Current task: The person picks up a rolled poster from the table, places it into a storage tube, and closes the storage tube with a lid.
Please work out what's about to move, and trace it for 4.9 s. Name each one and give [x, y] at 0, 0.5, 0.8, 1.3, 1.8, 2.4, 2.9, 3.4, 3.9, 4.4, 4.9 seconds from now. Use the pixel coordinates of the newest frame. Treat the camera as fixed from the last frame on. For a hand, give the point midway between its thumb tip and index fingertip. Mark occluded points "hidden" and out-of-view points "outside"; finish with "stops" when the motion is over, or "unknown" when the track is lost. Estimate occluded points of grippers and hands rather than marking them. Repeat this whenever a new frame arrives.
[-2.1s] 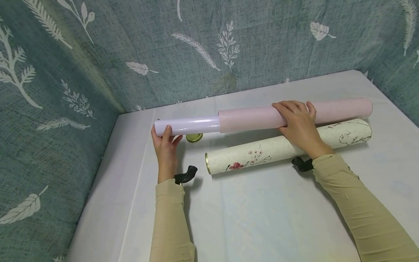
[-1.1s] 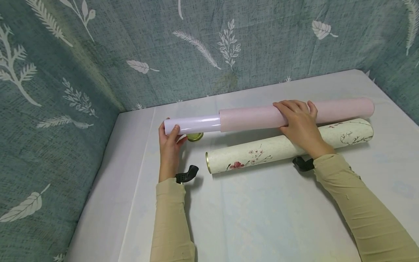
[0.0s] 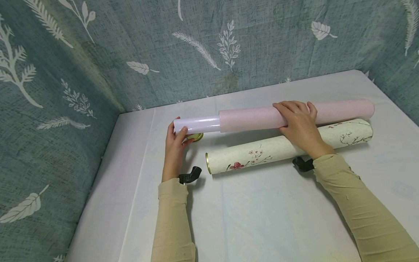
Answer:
rolled white poster: [197, 125] [199, 125] [200, 124] [201, 125] [202, 124] [203, 124] [204, 124] [206, 124] [208, 124] [211, 125] [212, 125]
left hand: [178, 123] [180, 122] [182, 122] [185, 122] [187, 122] [190, 123] [192, 123] [196, 124] [199, 124] [203, 124] [204, 123]

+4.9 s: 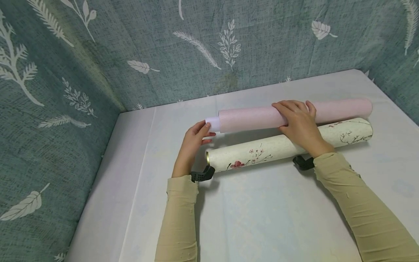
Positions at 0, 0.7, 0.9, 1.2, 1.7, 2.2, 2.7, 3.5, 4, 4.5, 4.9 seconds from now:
left hand: [204, 122] [206, 123] [207, 123] [210, 124] [214, 125] [215, 126] [215, 127] [206, 125] [194, 124] [189, 125] [190, 127]

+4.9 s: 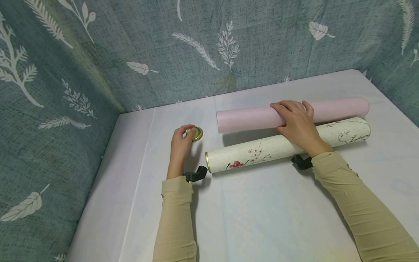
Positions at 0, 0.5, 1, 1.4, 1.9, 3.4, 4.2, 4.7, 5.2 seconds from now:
left hand: [189, 127] [189, 130] [193, 140] [195, 146] [189, 135] [192, 138] [194, 140] [194, 142] [196, 138]

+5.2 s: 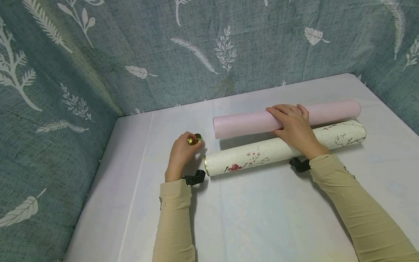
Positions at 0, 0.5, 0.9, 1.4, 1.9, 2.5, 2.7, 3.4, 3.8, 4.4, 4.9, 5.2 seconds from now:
gold round lid: [194, 139] [194, 137] [195, 135] [201, 133] [205, 133] [208, 132] stops
left hand: [194, 141] [193, 132] [195, 130] [199, 127] [202, 126] [206, 126] stops

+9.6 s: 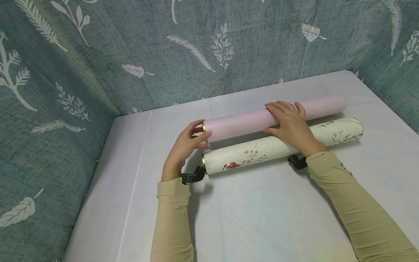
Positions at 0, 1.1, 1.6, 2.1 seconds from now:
pink storage tube: [276, 119] [265, 119] stops
gold round lid: [204, 131] [195, 132] stops
left hand: [202, 126] [195, 136] [195, 134] unknown

